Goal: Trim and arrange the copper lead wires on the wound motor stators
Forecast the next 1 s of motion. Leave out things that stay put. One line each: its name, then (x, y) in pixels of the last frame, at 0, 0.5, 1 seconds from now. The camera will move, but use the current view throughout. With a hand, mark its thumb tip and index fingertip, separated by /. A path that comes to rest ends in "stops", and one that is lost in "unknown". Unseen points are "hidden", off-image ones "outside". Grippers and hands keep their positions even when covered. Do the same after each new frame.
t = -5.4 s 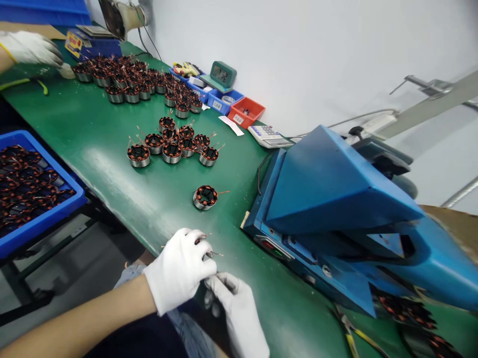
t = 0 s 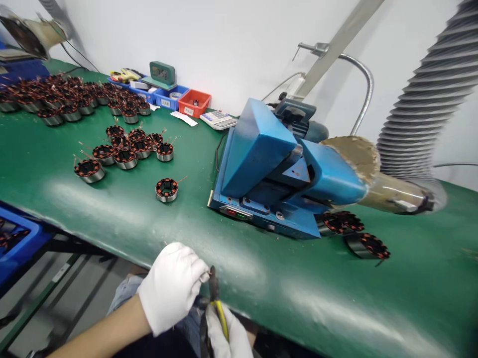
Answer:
copper-wound motor stator: (191, 278) (173, 253) (166, 243)
left hand: (196, 276)/(202, 279) (190, 297)/(171, 280) (177, 255)/(176, 256)

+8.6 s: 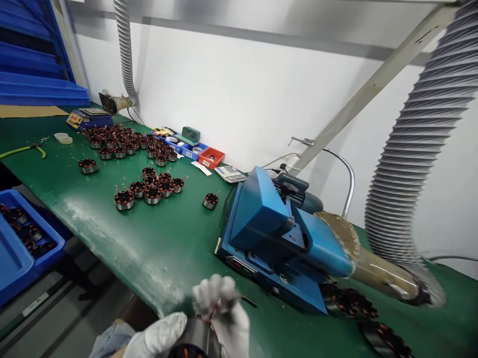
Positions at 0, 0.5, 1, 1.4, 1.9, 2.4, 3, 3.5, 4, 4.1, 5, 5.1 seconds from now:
copper-wound motor stator: (194, 343) (191, 326) (192, 350) (169, 272) (177, 297) (179, 296) (176, 295) (169, 280) stops

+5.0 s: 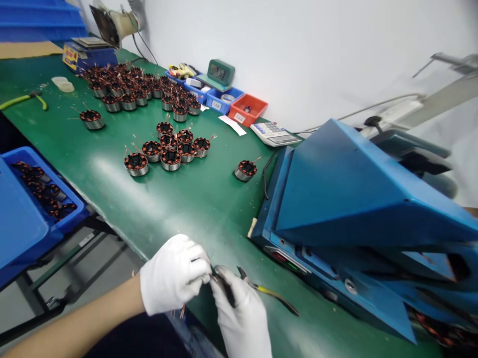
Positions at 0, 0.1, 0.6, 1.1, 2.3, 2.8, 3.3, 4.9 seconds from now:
copper-wound motor stator: (191, 273) (192, 274) (191, 273) (197, 283) (201, 287) (199, 290) stops
left hand: (202, 272)/(204, 275) (202, 272)/(205, 275) (203, 271)/(206, 274) (206, 274)/(220, 262) (210, 291)/(208, 287) (212, 292)/(211, 291) (210, 299)/(213, 302) (211, 296)/(214, 300)
right hand: (219, 278)/(216, 273) (219, 276)/(212, 279) (215, 276)/(215, 269) (244, 287)/(243, 282) (221, 287)/(218, 289) (225, 294)/(217, 286) (230, 314)/(217, 298) (236, 307)/(231, 332)

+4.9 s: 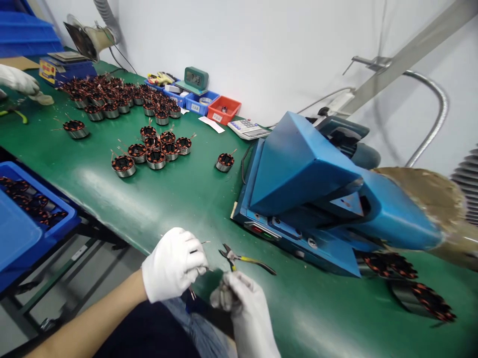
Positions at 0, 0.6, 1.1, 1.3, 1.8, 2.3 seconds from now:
left hand: (199, 266)/(202, 268) (201, 260)/(206, 258) (203, 271)/(202, 270) (204, 270)/(202, 270) (204, 272)/(205, 273) (203, 272)/(203, 274)
right hand: (220, 270)/(219, 293) (253, 267)/(255, 268) (208, 279)/(206, 272) (208, 276)/(208, 284) (212, 270)/(206, 278) (215, 274)/(212, 283)

